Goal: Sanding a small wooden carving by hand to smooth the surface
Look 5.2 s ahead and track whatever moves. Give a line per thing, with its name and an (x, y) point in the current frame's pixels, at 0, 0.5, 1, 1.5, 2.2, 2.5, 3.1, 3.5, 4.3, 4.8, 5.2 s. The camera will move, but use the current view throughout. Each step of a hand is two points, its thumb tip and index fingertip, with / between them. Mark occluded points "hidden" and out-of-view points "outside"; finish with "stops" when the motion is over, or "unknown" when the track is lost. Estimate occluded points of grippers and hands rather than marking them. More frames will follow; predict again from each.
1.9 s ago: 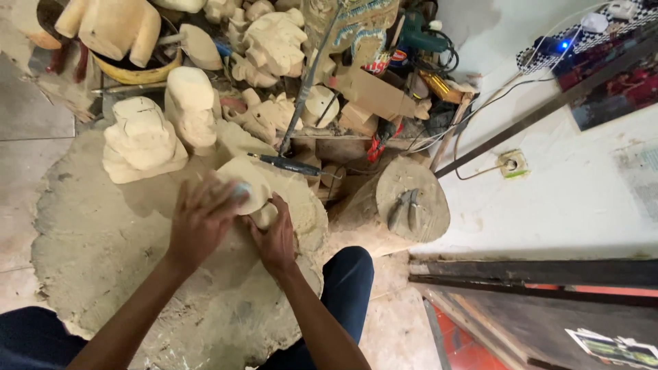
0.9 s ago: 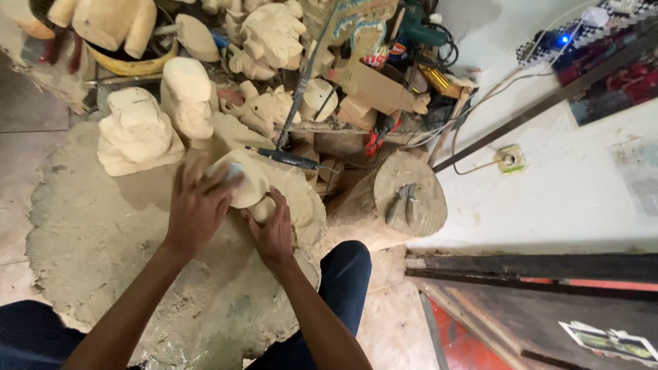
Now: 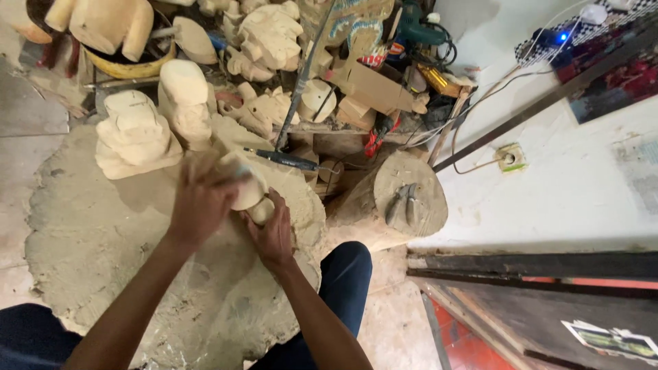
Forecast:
small pale wooden carving: (247, 187) (248, 190) (245, 186) (244, 183) (243, 174) (242, 174) (239, 171) (242, 174) (245, 176) stops
small piece of sandpaper: (242, 171) (247, 167) (238, 170) (219, 173) (226, 179) (219, 170) (238, 181) (219, 164) (240, 166) stops
left hand: (240, 184)/(257, 173) (245, 180)/(251, 173) (232, 187)/(242, 174) (215, 191)/(224, 176) (228, 195)/(238, 182) (220, 191)/(228, 174) (236, 192)/(243, 179) (220, 180)/(225, 164) (236, 184)/(250, 169) (230, 182)/(242, 170) (233, 185)/(245, 174)
right hand: (241, 215)/(270, 190) (242, 215)/(274, 190) (242, 215)/(276, 189) (243, 216)/(272, 196) (247, 203)/(269, 187) stops

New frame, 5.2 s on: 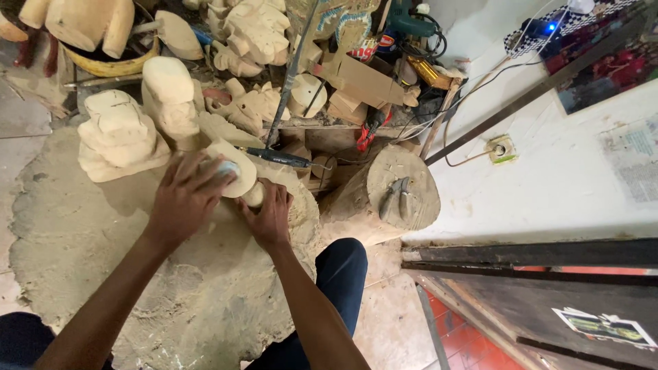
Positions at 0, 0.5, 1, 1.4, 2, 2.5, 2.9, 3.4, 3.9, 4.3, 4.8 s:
small pale wooden carving: (237, 176) (227, 164) (225, 167) (226, 166) (227, 164) (220, 162) (241, 180) stops
small piece of sandpaper: (227, 169) (242, 181) (254, 191) (228, 169) (243, 171) (243, 165) (243, 160) (243, 154) (239, 152) (238, 156) (235, 161)
left hand: (223, 186)/(235, 174) (240, 198)/(251, 184) (245, 202)/(250, 196) (231, 195)/(242, 189) (243, 185)/(251, 180) (251, 183)/(257, 178) (244, 168)/(246, 169) (245, 162)/(243, 167) (233, 164)/(237, 163) (242, 167)/(246, 171) (241, 170)/(237, 175)

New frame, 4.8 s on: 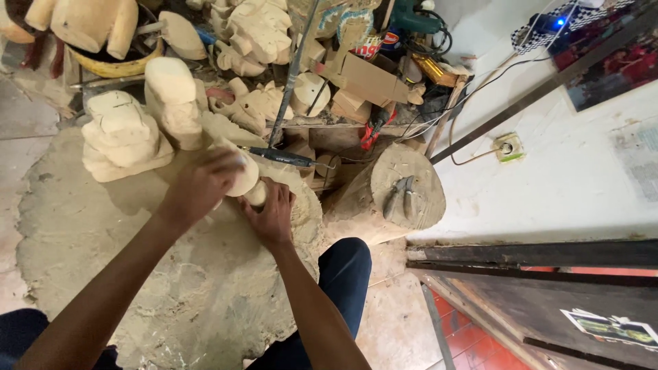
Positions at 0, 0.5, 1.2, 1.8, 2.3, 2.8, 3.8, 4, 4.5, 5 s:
small pale wooden carving: (241, 178) (239, 178) (238, 175) (226, 170) (223, 165) (228, 163) (236, 168) (240, 171) (243, 170) (235, 169)
small piece of sandpaper: (237, 161) (234, 155) (227, 162) (249, 194) (245, 191) (248, 177) (220, 177) (227, 163) (239, 166) (246, 171)
left hand: (243, 171)/(239, 175) (236, 167)/(240, 164) (225, 178)/(233, 169) (244, 208)/(252, 203) (246, 203)/(248, 200) (249, 186)/(255, 181) (226, 196)/(234, 186) (235, 183)/(238, 170) (243, 177)/(248, 172) (248, 187)/(253, 180)

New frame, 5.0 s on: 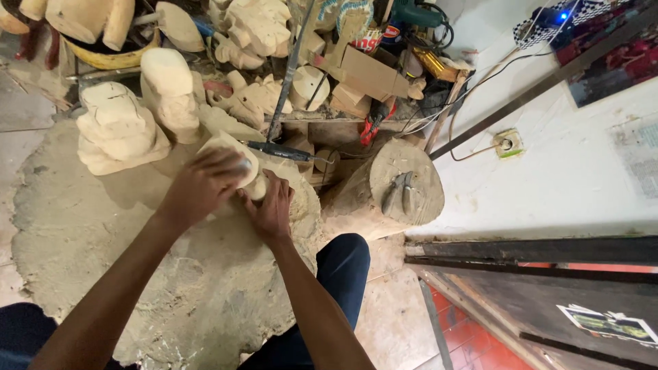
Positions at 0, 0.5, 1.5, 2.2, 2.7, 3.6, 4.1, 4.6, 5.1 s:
small pale wooden carving: (232, 162) (237, 170) (230, 168) (251, 167) (250, 160) (239, 162) (242, 165) (239, 168) (237, 172)
small piece of sandpaper: (244, 164) (237, 151) (195, 159) (242, 172) (215, 166) (217, 154) (227, 162) (235, 181) (234, 166)
left hand: (245, 181)/(250, 174) (240, 170)/(241, 167) (193, 168)/(200, 152) (237, 175)/(246, 166) (207, 173)/(216, 159) (214, 163)/(218, 149) (228, 178)/(232, 162) (235, 200)/(245, 185) (233, 183)/(243, 167)
right hand: (239, 193)/(265, 171) (239, 193)/(264, 173) (243, 194)/(265, 175) (246, 197)/(286, 166) (247, 187)/(281, 156) (243, 194)/(269, 153) (237, 185)/(264, 156) (239, 188)/(260, 161) (235, 189)/(256, 161)

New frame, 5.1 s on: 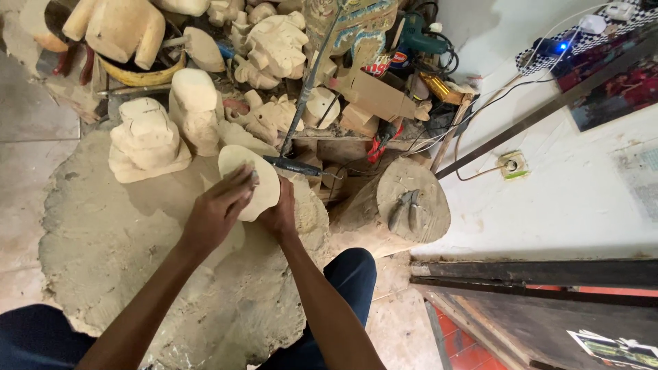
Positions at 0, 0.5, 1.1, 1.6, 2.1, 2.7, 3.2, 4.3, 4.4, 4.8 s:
small piece of sandpaper: (252, 177) (237, 167) (240, 163) (236, 165) (241, 184) (258, 182) (257, 167) (240, 184) (242, 189) (232, 190)
left hand: (251, 193)/(260, 179) (238, 184)/(243, 173) (237, 186)/(246, 171) (231, 183)/(240, 174) (233, 203)/(243, 192) (250, 199)/(261, 190) (254, 186)/(260, 190) (236, 203)/(246, 192) (240, 208)/(249, 194) (222, 207)/(232, 195)

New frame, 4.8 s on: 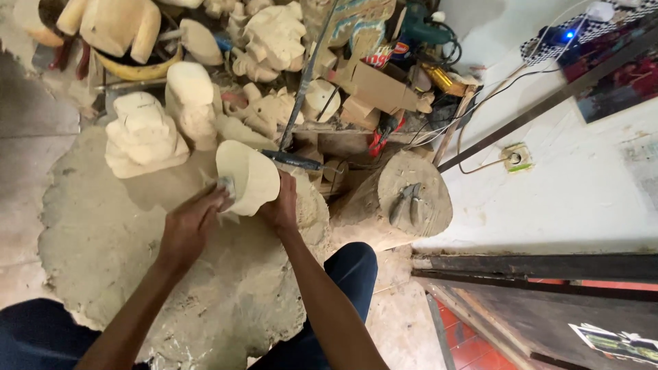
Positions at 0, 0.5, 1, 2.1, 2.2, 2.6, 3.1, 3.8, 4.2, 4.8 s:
small piece of sandpaper: (226, 187) (223, 169) (245, 174) (242, 180) (224, 166) (241, 174) (236, 166) (222, 164) (234, 204) (216, 167)
left hand: (217, 204)/(226, 192) (217, 187)/(224, 177) (237, 190)/(248, 179) (236, 199)/(243, 190) (217, 184)/(222, 177) (233, 195)/(239, 188) (232, 188)/(239, 181) (217, 183)/(225, 175) (223, 230)/(232, 217) (206, 178)/(213, 170)

